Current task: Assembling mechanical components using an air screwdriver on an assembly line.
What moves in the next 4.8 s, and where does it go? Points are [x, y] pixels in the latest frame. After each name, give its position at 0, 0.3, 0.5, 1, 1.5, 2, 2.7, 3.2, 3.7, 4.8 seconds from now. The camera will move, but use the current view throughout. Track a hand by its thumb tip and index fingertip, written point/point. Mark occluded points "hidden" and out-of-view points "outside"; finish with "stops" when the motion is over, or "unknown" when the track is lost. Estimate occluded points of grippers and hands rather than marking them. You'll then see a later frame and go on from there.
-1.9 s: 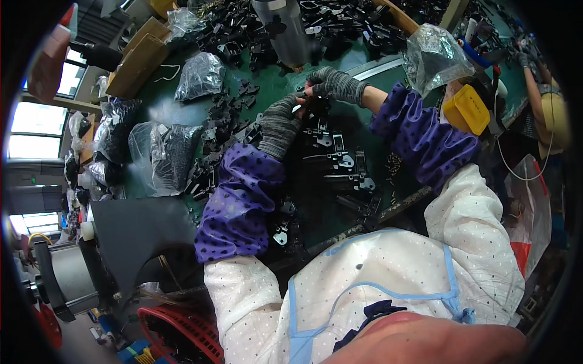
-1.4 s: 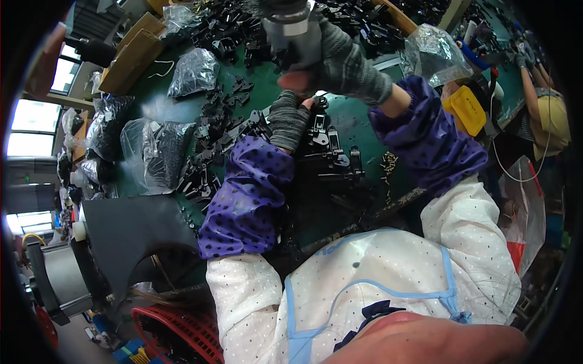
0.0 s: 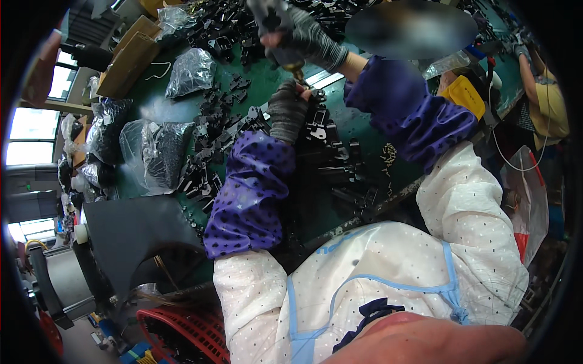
silver air screwdriver: [276, 27] [300, 23] [300, 23] [300, 23] [300, 23] [300, 23] [318, 44] [327, 55] [303, 51] [307, 51]
left hand: [308, 91]/[299, 89] [296, 126]/[295, 107] [309, 123]/[297, 111] [241, 87]/[239, 82] [310, 115]/[305, 105] [313, 122]/[308, 113] [322, 121]/[314, 113] [319, 121]/[313, 111] [319, 123]/[313, 111] [279, 112]/[277, 106]
right hand: [263, 44]/[258, 21] [355, 103]/[350, 78] [373, 130]/[370, 120] [369, 115]/[366, 111] [310, 102]/[313, 102] [319, 111]/[316, 108] [294, 77]/[297, 41] [302, 81]/[307, 48] [293, 76]/[287, 57] [383, 138]/[382, 134]

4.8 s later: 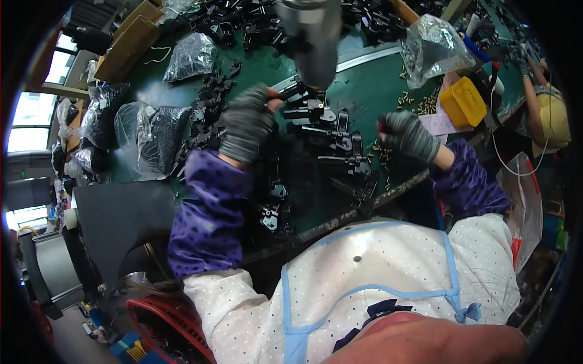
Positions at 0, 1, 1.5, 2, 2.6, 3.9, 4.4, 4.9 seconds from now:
silver air screwdriver: [314, 41] [314, 41] [361, 61] [363, 73] [348, 56] [255, 43] [255, 43] [384, 109]
left hand: [279, 101]/[277, 95] [323, 139]/[325, 129] [336, 138]/[332, 129] [335, 138]/[329, 131] [329, 141]/[326, 130] [340, 168]/[343, 161] [357, 170]/[358, 155] [353, 171]/[347, 164]
right hand: [383, 134]/[382, 129] [336, 132]/[334, 125] [333, 88]/[333, 48] [333, 99]/[337, 65] [330, 96]/[319, 52] [357, 162]/[354, 159] [353, 98]/[356, 64] [347, 132]/[358, 116]

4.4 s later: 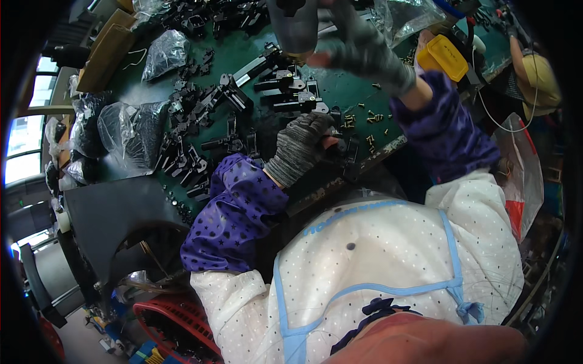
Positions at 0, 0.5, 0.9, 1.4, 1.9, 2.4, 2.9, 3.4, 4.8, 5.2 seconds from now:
silver air screwdriver: [293, 23] [349, 70] [351, 74] [319, 72] [302, 61] [223, 25] stops
left hand: [333, 138]/[330, 121] [328, 139]/[319, 132] [329, 140]/[320, 133] [325, 140]/[321, 129] [322, 132]/[318, 118] [327, 187]/[324, 166] [187, 114]/[186, 108] [237, 115]/[235, 99] [331, 172]/[330, 163] [336, 166]/[333, 158]
right hand: [308, 60]/[302, 24] [310, 98]/[319, 78] [328, 103]/[314, 60] [296, 106]/[290, 79] [291, 109]/[275, 74] [364, 155]/[348, 127] [348, 106]/[346, 97] [303, 118]/[291, 99] [343, 162]/[338, 160] [297, 79]/[286, 45]

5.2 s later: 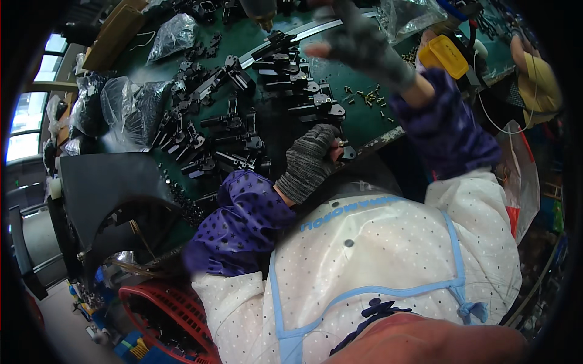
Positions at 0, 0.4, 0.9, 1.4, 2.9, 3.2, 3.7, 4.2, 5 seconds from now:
silver air screwdriver: [260, 9] [341, 48] [376, 80] [375, 81] [353, 17] [334, 39] [340, 40] [309, 31] [304, 38]
left hand: [338, 148]/[336, 140] [342, 149]/[339, 137] [342, 149]/[337, 143] [339, 149]/[335, 144] [362, 22]/outside [326, 105]/[319, 94] [327, 106]/[319, 102] [301, 68]/[283, 65] [320, 104]/[312, 91]
right hand: [312, 59]/[306, 26] [310, 72]/[302, 21] [355, 115]/[336, 74] [354, 119]/[336, 74] [314, 45]/[307, 22] [313, 59]/[314, 36] [330, 57]/[315, 24] [297, 65]/[285, 26] [296, 52]/[287, 21]

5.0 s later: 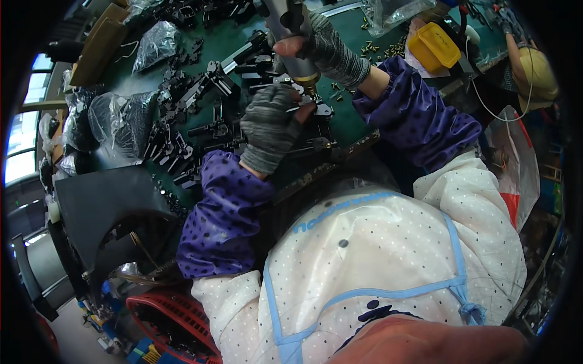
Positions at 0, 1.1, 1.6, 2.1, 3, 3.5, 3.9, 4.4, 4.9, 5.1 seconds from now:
silver air screwdriver: [291, 35] [312, 30] [304, 31] [305, 37] [309, 40] [304, 41] [302, 41] outside stops
bunch of black metal hinge assemblies: [275, 78] [275, 78] [275, 78] [275, 78] [275, 78] [275, 78] [275, 78] [296, 86] [304, 43] [307, 3]
left hand: [311, 101]/[302, 88] [312, 108]/[310, 96] [317, 113]/[309, 95] [318, 113]/[308, 98] [323, 111]/[312, 101] [320, 114]/[308, 105] [320, 110]/[309, 105] [335, 166]/[339, 125] [349, 89]/[350, 65] [310, 40]/[297, 18]
right hand: [284, 50]/[274, 18] [289, 43]/outside [291, 44]/[287, 1] [297, 45]/[282, 21] [298, 59]/[289, 40] [290, 65]/[285, 47] [289, 64]/[283, 50] [276, 69]/[270, 44] [315, 19]/[309, 9] outside

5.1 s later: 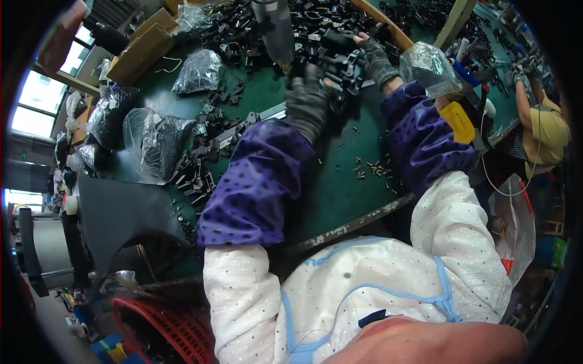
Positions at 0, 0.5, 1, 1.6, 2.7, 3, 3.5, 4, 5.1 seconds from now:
bunch of black metal hinge assemblies: [253, 183] [253, 183] [253, 183] [289, 187] [312, 171] stops
left hand: [337, 110]/[329, 85] [206, 204]/[194, 189] [268, 267]/[263, 236] [302, 233]/[308, 205] [268, 139]/[268, 129] [257, 148]/[250, 145] [250, 160]/[250, 150] [293, 112]/[292, 103] [306, 108]/[297, 109]
right hand: [352, 41]/[354, 36] [288, 85]/[279, 64] [259, 114]/[243, 93] [273, 171]/[256, 150] [300, 97]/[306, 94] [343, 117]/[340, 108] [370, 138]/[366, 131] [362, 156]/[359, 149] [306, 89]/[300, 63]

